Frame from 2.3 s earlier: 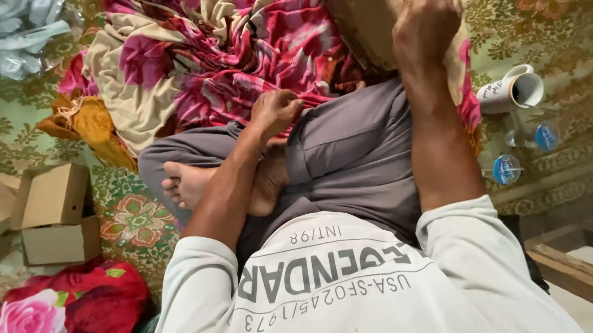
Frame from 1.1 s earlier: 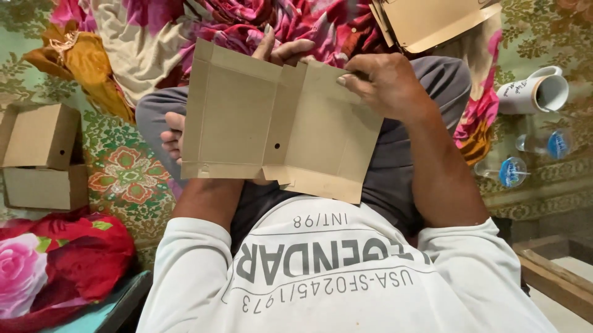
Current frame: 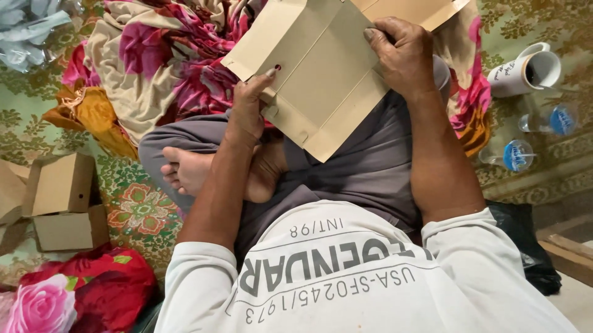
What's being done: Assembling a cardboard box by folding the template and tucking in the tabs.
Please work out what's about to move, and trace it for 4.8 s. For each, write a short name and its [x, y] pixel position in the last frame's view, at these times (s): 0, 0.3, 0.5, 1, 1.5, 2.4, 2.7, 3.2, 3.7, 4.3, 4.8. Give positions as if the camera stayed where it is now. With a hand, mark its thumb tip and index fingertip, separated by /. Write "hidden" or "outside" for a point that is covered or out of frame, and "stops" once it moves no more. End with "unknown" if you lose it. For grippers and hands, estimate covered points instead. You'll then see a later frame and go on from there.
brown cardboard box template: [310, 63] [302, 52] [287, 37] [284, 27] [291, 26] [308, 27] [321, 40] [350, 109] [343, 100] [347, 103] [343, 97]
left hand: [274, 73]/[259, 93] [267, 70]/[251, 89] [256, 61]/[243, 84] [264, 58]/[264, 70] [277, 78]/[280, 83] [297, 100]/[298, 100] [311, 121]/[313, 104] [306, 180]/[304, 179] [357, 176]/[366, 159] [359, 150]/[360, 153] [344, 139]/[347, 146]
right hand: [368, 30]/[370, 34] [379, 18]/outside [382, 19]/[397, 5] [335, 43]/[339, 41] [323, 40]/[328, 43] [352, 37]/[354, 25] [366, 48]/[376, 46] [393, 114]/[400, 121] [399, 120]/[408, 121] [404, 112]/[404, 111] [408, 162]/[401, 137]

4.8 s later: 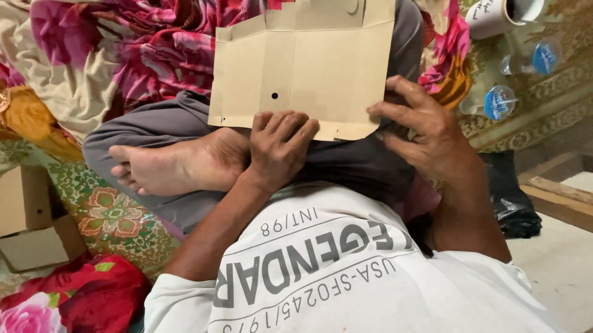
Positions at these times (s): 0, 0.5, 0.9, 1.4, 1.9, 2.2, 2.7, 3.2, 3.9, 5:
brown cardboard box template: [301, 70] [275, 71] [269, 75] [264, 78] [270, 89] [271, 90] [275, 90] [268, 99] [261, 99] [253, 95]
left hand: [308, 121]/[313, 127] [305, 124]/[305, 127] [311, 126]/[306, 124] [309, 126]/[309, 128] [290, 108]/[291, 107] [287, 102]/[293, 97] [319, 106]/[320, 103] [328, 113]/[332, 108] [327, 103]/[331, 97] [292, 89]/[302, 95]
right hand: [383, 134]/[372, 109] [347, 117]/[342, 118] [331, 123]/[323, 125] [323, 126]/[324, 127] [329, 96]/[338, 65] [318, 100]/[330, 65] [333, 90]/[344, 57] [338, 105]/[344, 105] [340, 101]/[349, 100] [333, 92]/[328, 91]

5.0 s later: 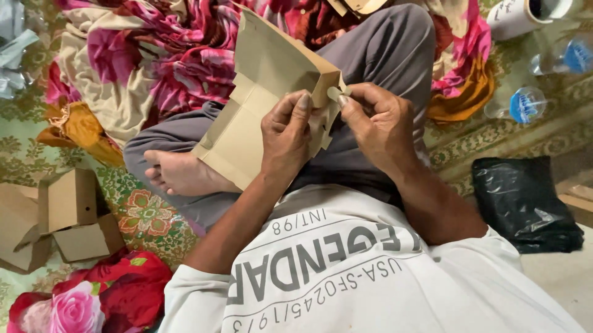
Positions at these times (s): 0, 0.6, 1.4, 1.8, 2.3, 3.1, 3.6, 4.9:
brown cardboard box template: [269, 102] [235, 99] [243, 96] [238, 97] [238, 99] [234, 106] [235, 104] [246, 121]
left hand: [305, 95]/[315, 101] [265, 99]/[273, 86] [287, 102]/[286, 98] [282, 104]/[279, 100] [286, 107]/[279, 100] [279, 108]/[291, 107] [297, 107]/[301, 108] [319, 122]/[326, 125]
right hand: [344, 97]/[338, 96] [286, 100]/[283, 99] [298, 95]/[302, 96] [298, 98]/[302, 99] [296, 100]/[299, 102] [300, 108]/[302, 112] [303, 115]/[308, 115] [338, 132]/[327, 120]

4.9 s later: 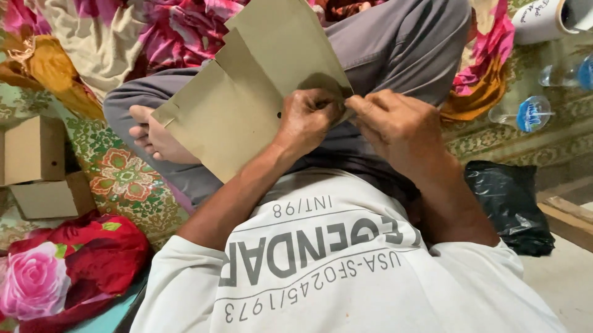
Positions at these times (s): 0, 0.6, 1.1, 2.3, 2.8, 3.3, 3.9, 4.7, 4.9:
brown cardboard box template: [257, 89] [258, 84] [258, 91] [256, 79] outside [269, 51] [272, 65] [255, 79] [272, 77]
left hand: [334, 103]/[341, 106] [311, 108]/[316, 104] [232, 118]/[235, 117] [329, 83]/[314, 98] [261, 79]/[269, 94] [266, 136]/[269, 129] [281, 146]/[282, 146] [284, 157]/[286, 150] [279, 173]/[290, 162]
right hand: [357, 116]/[349, 101] [352, 107]/[349, 111] [351, 108]/[350, 112] [336, 160]/[334, 167] [355, 92]/[360, 46] [321, 87]/[325, 62] [284, 160]/[288, 119] [292, 150]/[282, 134] [285, 126]/[266, 120]

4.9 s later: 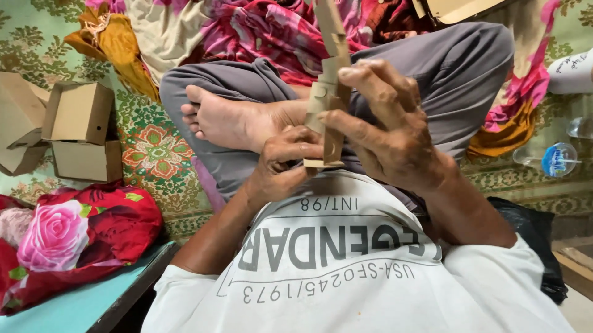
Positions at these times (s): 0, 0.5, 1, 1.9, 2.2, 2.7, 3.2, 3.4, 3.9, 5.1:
brown cardboard box template: [334, 74] [368, 61] [392, 71] [387, 72] [372, 66] [384, 66] [375, 81] [373, 82] [376, 73] [380, 68]
left hand: [319, 164]/[331, 155] [325, 158]/[329, 150] [289, 136]/[294, 142] [297, 129]/[299, 135] [307, 86]/[313, 97] [322, 89]/[324, 98] [323, 115]/[320, 126] [321, 113]/[319, 121] [303, 91]/[308, 104] [323, 123]/[323, 121]
right hand: [335, 121]/[323, 110] [316, 122]/[327, 123] [331, 124]/[337, 121] [322, 127]/[322, 123] [355, 89]/[351, 82] [344, 101]/[345, 97] [331, 127]/[329, 119] [331, 128]/[328, 120] [341, 115]/[339, 111] [317, 110]/[318, 106]

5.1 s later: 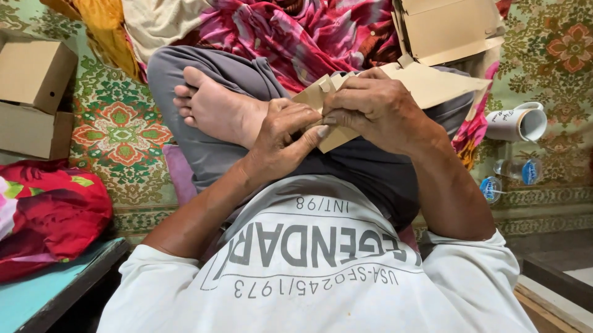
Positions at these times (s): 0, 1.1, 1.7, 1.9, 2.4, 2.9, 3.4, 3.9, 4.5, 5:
brown cardboard box template: [389, 88] [332, 27] [325, 30] [330, 24] [335, 40] [325, 32] [337, 37] [333, 37] [333, 36] [334, 43]
left hand: [329, 128]/[329, 126] [312, 53]/[318, 54] [323, 63]/[325, 60] [323, 61]/[325, 61] [333, 73]/[339, 76] [339, 83]/[345, 76] [332, 69]/[337, 69] [333, 70]/[335, 71] [337, 73]/[336, 70] [331, 88]/[325, 90]
right hand: [325, 115]/[326, 112] [327, 73]/[336, 46] [330, 77]/[342, 47] [336, 77]/[346, 49] [343, 81]/[349, 58] [343, 94]/[359, 62] [340, 80]/[345, 60] [335, 85]/[344, 57] [336, 78]/[344, 55] [339, 74]/[351, 72]

